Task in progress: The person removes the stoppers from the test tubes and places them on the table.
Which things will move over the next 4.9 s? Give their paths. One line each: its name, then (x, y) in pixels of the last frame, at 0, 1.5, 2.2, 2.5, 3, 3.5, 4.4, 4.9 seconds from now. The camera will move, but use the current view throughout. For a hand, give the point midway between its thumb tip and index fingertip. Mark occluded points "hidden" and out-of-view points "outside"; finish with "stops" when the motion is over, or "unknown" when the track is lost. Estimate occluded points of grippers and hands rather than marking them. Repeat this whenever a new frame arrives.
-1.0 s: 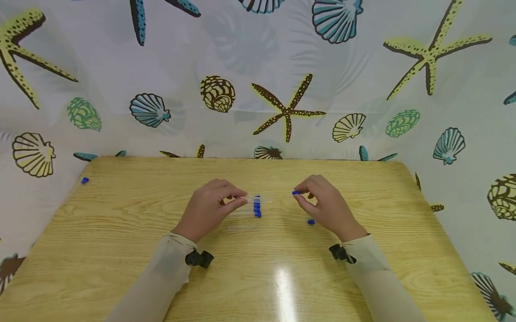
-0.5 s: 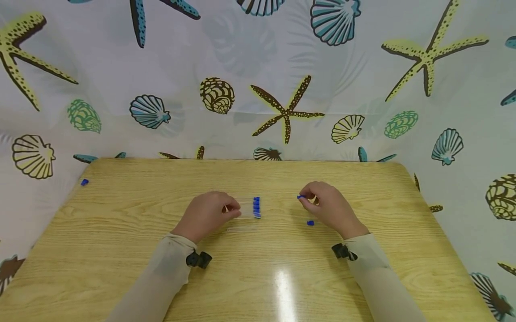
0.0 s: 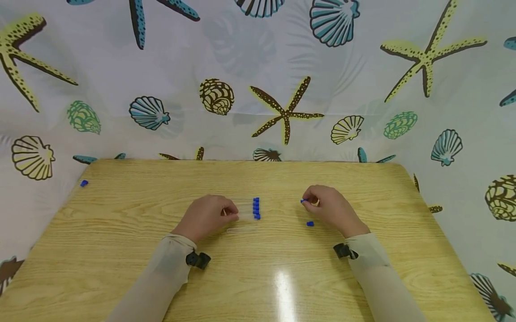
clear test tube: (247, 216) (243, 226) stops
blue stopper: (303, 201) (306, 214) (307, 216) (307, 216) (308, 216) (308, 216) hidden hidden
left hand: (227, 211) (225, 217) (224, 218) (225, 210) (217, 195) (219, 207) (218, 210) (222, 212)
right hand: (285, 199) (287, 210) (288, 210) (288, 211) (289, 193) (285, 200) stops

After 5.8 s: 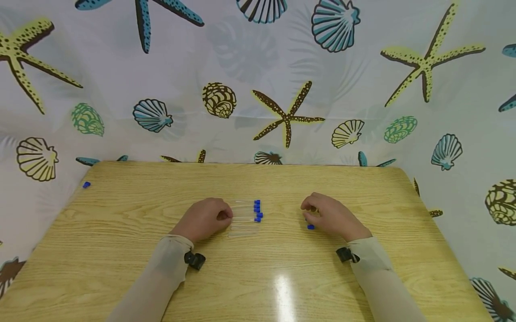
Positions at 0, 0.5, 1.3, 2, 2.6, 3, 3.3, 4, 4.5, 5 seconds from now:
clear test tube: (243, 219) (244, 215) (248, 208) (248, 205) (248, 202) (249, 201) (251, 200) (256, 202) (260, 204) (261, 205)
blue stopper: (258, 220) (260, 214) (264, 207) (265, 204) (265, 200) (266, 198) (268, 197) (274, 200) (279, 203) (280, 203)
left hand: (222, 213) (222, 209) (224, 205) (225, 203) (224, 201) (227, 198) (228, 199) (232, 200) (235, 202) (236, 202)
right hand: (285, 207) (285, 207) (284, 207) (282, 204) (280, 201) (280, 202) (278, 202) (273, 201) stops

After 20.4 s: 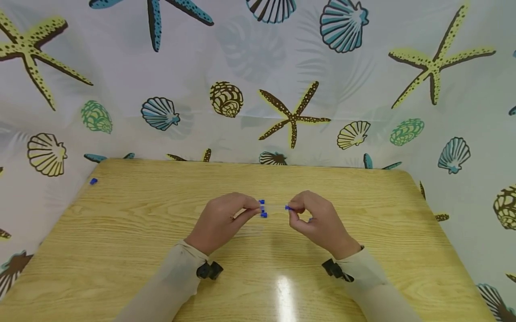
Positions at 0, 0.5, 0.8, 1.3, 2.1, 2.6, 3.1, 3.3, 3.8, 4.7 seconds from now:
clear test tube: (271, 207) (271, 209) (269, 208) (270, 207) (270, 207) (269, 205) (270, 206) (270, 209) (265, 201) (251, 215)
blue stopper: (288, 207) (288, 210) (285, 210) (287, 208) (288, 208) (288, 205) (290, 206) (289, 211) (298, 198) (309, 205)
left hand: (246, 206) (246, 208) (245, 206) (245, 206) (245, 206) (245, 205) (246, 206) (245, 206) (240, 201) (229, 210)
right hand: (273, 207) (274, 209) (272, 210) (272, 207) (272, 208) (274, 205) (275, 206) (276, 209) (283, 199) (290, 202)

